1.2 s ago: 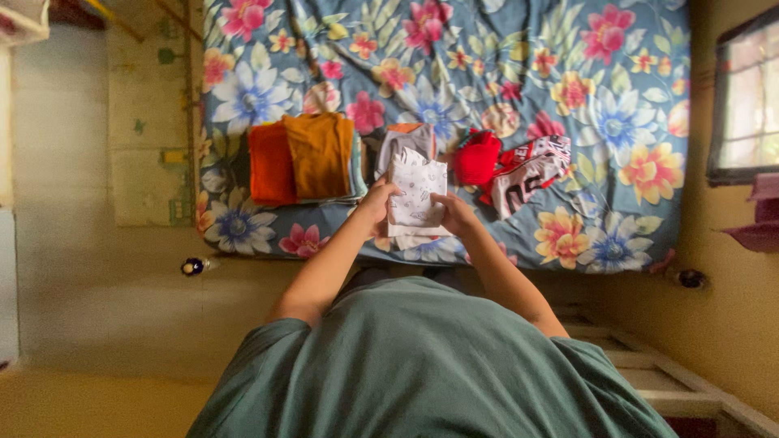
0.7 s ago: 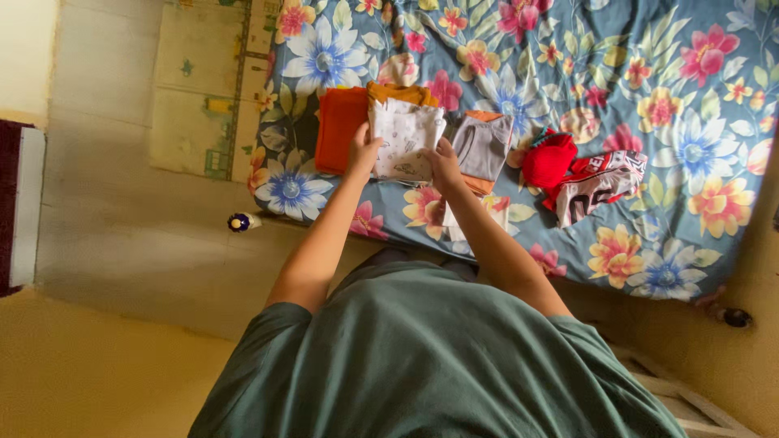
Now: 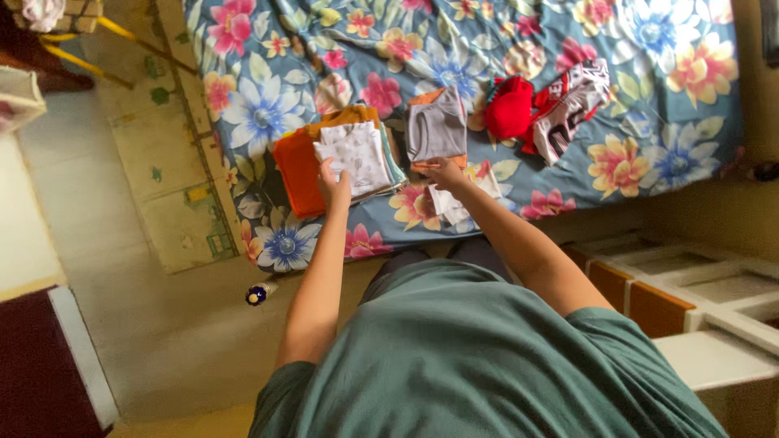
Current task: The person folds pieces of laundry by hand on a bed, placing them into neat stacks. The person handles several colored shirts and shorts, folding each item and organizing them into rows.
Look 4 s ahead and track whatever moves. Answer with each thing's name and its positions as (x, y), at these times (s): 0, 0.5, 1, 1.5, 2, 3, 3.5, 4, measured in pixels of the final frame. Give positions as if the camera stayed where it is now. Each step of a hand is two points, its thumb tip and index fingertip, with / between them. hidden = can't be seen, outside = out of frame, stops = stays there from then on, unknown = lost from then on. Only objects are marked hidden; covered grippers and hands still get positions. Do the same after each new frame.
red, white and black numbered jersey garment: (561, 125) (561, 125) (543, 131) (539, 137) (556, 120) (492, 158) (469, 187) (452, 188)
left hand: (344, 170)/(332, 156) (464, 153)/(464, 146) (518, 137)/(518, 132) (536, 140)/(534, 124) (536, 117)/(537, 101) (477, 141)/(480, 138) (456, 176)/(436, 151) (428, 175)/(426, 167)
right hand: (422, 169)/(425, 161) (535, 149)/(531, 144) (572, 103)/(589, 83) (554, 134)/(558, 120) (608, 119)/(616, 98) (538, 140)/(534, 136) (503, 192)/(506, 162) (472, 196)/(471, 180)

